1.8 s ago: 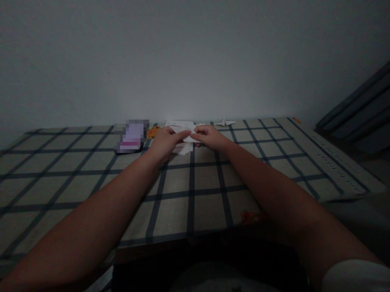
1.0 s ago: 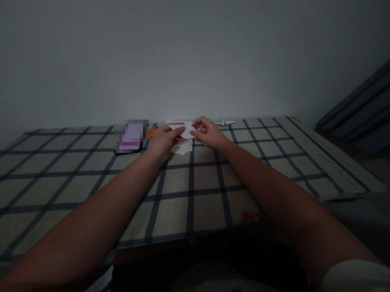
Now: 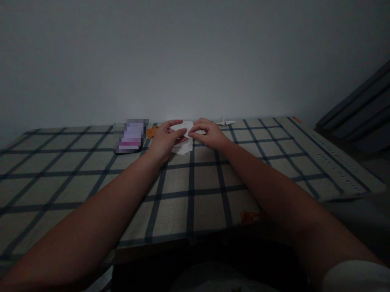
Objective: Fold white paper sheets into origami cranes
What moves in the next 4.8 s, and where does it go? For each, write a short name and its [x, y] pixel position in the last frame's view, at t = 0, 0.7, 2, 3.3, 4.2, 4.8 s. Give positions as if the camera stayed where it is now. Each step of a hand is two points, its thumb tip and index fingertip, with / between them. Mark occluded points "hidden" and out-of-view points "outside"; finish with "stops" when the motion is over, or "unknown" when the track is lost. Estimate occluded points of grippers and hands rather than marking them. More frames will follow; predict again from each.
left hand: [187, 131]/[182, 123] [188, 131]/[183, 123] [190, 133]/[186, 127] [189, 133]/[183, 123] [190, 133]/[184, 130] [190, 133]/[186, 134]
right hand: [189, 136]/[190, 135] [189, 137]/[190, 134] [191, 138]/[192, 138] [192, 130]/[193, 130] [192, 131]/[193, 127] [192, 129]/[192, 125]

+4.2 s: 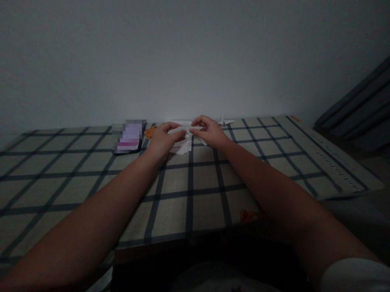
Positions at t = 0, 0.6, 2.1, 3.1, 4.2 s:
left hand: [188, 132]/[183, 130] [189, 133]/[185, 134] stops
right hand: [190, 131]/[192, 127] [191, 129]/[191, 124] [192, 124]/[197, 134] [191, 131]/[195, 136] [189, 139]/[194, 143]

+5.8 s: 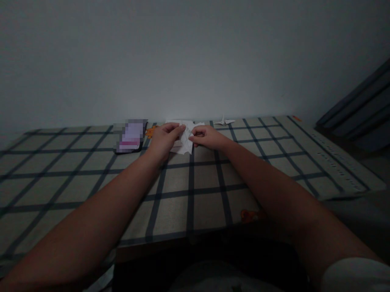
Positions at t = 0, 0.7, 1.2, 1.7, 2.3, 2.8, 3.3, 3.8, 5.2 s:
partly folded white paper crane: [186, 135] [189, 131] [189, 130] [188, 128] [186, 127] [186, 126] [188, 131] stops
left hand: [186, 127]/[185, 129] [189, 130]/[186, 135] [189, 131]/[186, 137] [188, 128]/[183, 135] [189, 127]/[186, 128] [187, 126]/[185, 127] [187, 129]/[186, 133] [189, 127]/[187, 129] [186, 133]/[189, 130]
right hand: [189, 140]/[194, 142] [190, 132]/[193, 136] [189, 134]/[194, 138] [190, 133]/[193, 132] [190, 127]/[193, 126] [190, 127]/[193, 127] [189, 130]/[193, 132] [187, 133]/[193, 135] [192, 128]/[194, 123]

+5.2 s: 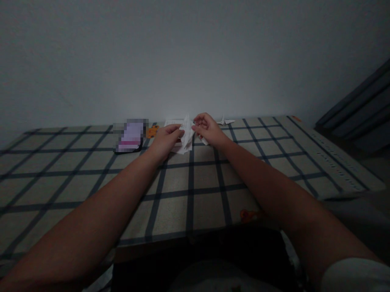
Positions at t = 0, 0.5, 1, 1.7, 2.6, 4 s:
right hand: [191, 128]/[194, 123] [190, 129]/[194, 127] [190, 135]/[187, 132] [190, 137]/[190, 134] [188, 138]/[190, 133] [190, 130]/[191, 129]

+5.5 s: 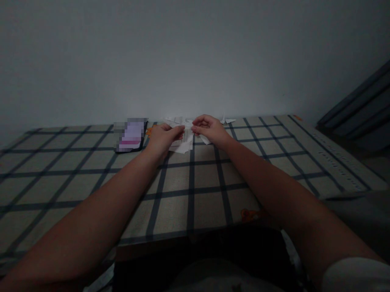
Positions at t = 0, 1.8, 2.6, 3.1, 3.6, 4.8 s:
right hand: [191, 129]/[194, 124] [191, 131]/[193, 125] [190, 131]/[192, 124] [192, 130]/[193, 123] [191, 133]/[191, 121] [190, 129]/[196, 132]

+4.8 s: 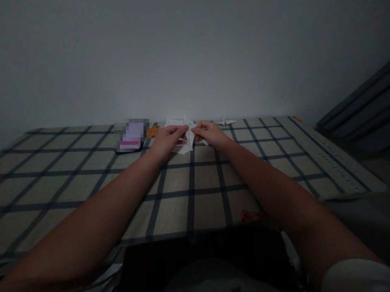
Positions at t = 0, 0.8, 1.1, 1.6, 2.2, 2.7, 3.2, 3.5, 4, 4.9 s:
left hand: [189, 127]/[188, 133] [190, 133]/[190, 137] [192, 134]/[190, 139] [192, 137]/[191, 139] [193, 135]/[192, 138] [190, 133]/[189, 135] stops
right hand: [190, 130]/[197, 133] [192, 137]/[190, 134] [194, 137]/[191, 136] [193, 133]/[192, 134] [194, 133]/[193, 133] [193, 133]/[192, 133] [193, 133]/[193, 134] [193, 132]/[192, 134] [189, 129]/[190, 129] [192, 132]/[192, 135]

